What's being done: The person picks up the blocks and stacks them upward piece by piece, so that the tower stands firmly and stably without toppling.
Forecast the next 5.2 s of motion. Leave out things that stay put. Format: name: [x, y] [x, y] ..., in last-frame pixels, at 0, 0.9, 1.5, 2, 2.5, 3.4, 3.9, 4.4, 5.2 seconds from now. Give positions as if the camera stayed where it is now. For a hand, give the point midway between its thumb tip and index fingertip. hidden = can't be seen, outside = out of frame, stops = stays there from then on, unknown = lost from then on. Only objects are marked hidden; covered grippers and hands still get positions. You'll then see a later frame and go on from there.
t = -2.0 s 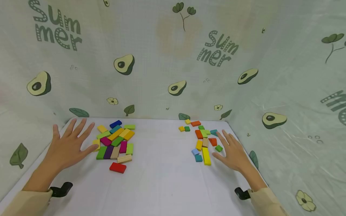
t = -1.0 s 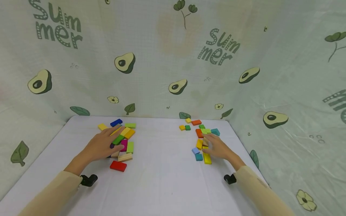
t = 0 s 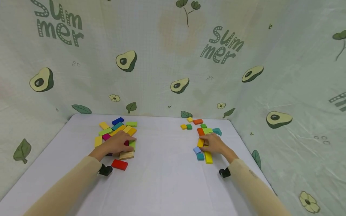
light green rectangular block: [132, 145] [143, 145] [152, 151] stops
golden yellow rectangular block: [201, 143] [187, 143] [177, 151] [168, 154] [163, 152] stops
short natural wood block: [207, 141] [207, 141] [207, 141] [207, 141] [207, 141] [207, 141] [207, 141] [206, 142] [199, 138]
left hand: [134, 146] [144, 147] [153, 154] [158, 156] stops
right hand: [201, 144] [187, 144] [177, 153] [168, 156] [163, 154] [179, 147] [207, 141] [206, 143] [200, 140]

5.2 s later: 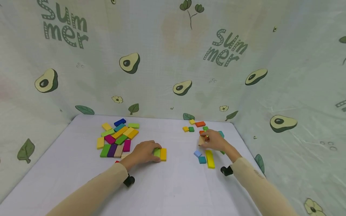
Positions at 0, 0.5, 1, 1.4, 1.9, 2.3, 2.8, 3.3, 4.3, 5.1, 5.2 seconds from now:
short natural wood block: [202, 140] [188, 148] [175, 155] [170, 155] stops
orange rectangular block: [202, 133] [202, 133] [202, 133] [202, 133] [202, 133] [202, 133] [202, 133] [202, 133] [198, 136] [179, 153] [178, 155]
right hand: [202, 142] [187, 151] [174, 157] [169, 157] [166, 157] [165, 156] [184, 143] [201, 136] [198, 138] [178, 155] [177, 156]

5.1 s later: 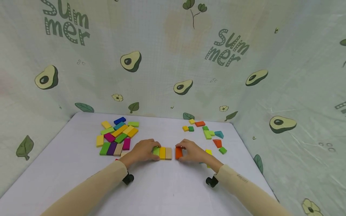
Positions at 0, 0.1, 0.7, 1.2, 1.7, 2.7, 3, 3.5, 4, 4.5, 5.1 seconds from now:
light green rectangular block: [208, 134] [208, 134] [208, 134] [208, 134] [208, 134] [207, 134] [204, 135] [201, 136] [177, 140] [168, 141] [167, 142]
right hand: [178, 155] [176, 155] [173, 156] [171, 156] [179, 147] [208, 134] [207, 135] [204, 137] [179, 141] [169, 142] [169, 143]

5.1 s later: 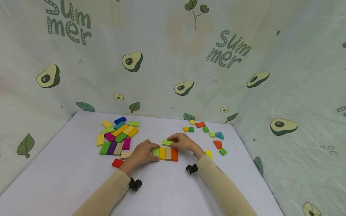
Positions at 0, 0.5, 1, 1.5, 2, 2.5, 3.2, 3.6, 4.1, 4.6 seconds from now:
light green rectangular block: [168, 143] [163, 143] [161, 144] stops
right hand: [169, 144] [165, 144] [162, 146] [161, 146] [161, 146] [172, 142] [200, 130] stops

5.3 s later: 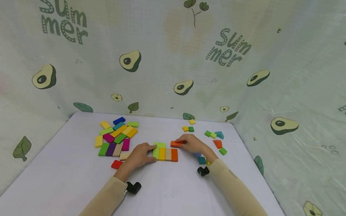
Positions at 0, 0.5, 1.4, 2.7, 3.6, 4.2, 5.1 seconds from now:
light green rectangular block: [133, 124] [133, 124] [133, 124] [133, 124] [136, 124] [138, 124] [155, 140]
left hand: [156, 155] [156, 155] [156, 155] [149, 145] [134, 125] [136, 126] [155, 143]
right hand: [178, 145] [173, 147] [172, 152] [171, 156] stops

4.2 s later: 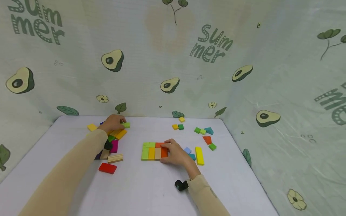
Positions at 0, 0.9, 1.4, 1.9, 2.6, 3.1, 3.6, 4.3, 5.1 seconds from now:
light green rectangular block: [125, 125] [143, 140] [150, 159] [154, 164] [157, 164] [159, 163] stops
left hand: [123, 127] [143, 143] [150, 162] [154, 168] [156, 167] [159, 166] [160, 166] [160, 167] [138, 141]

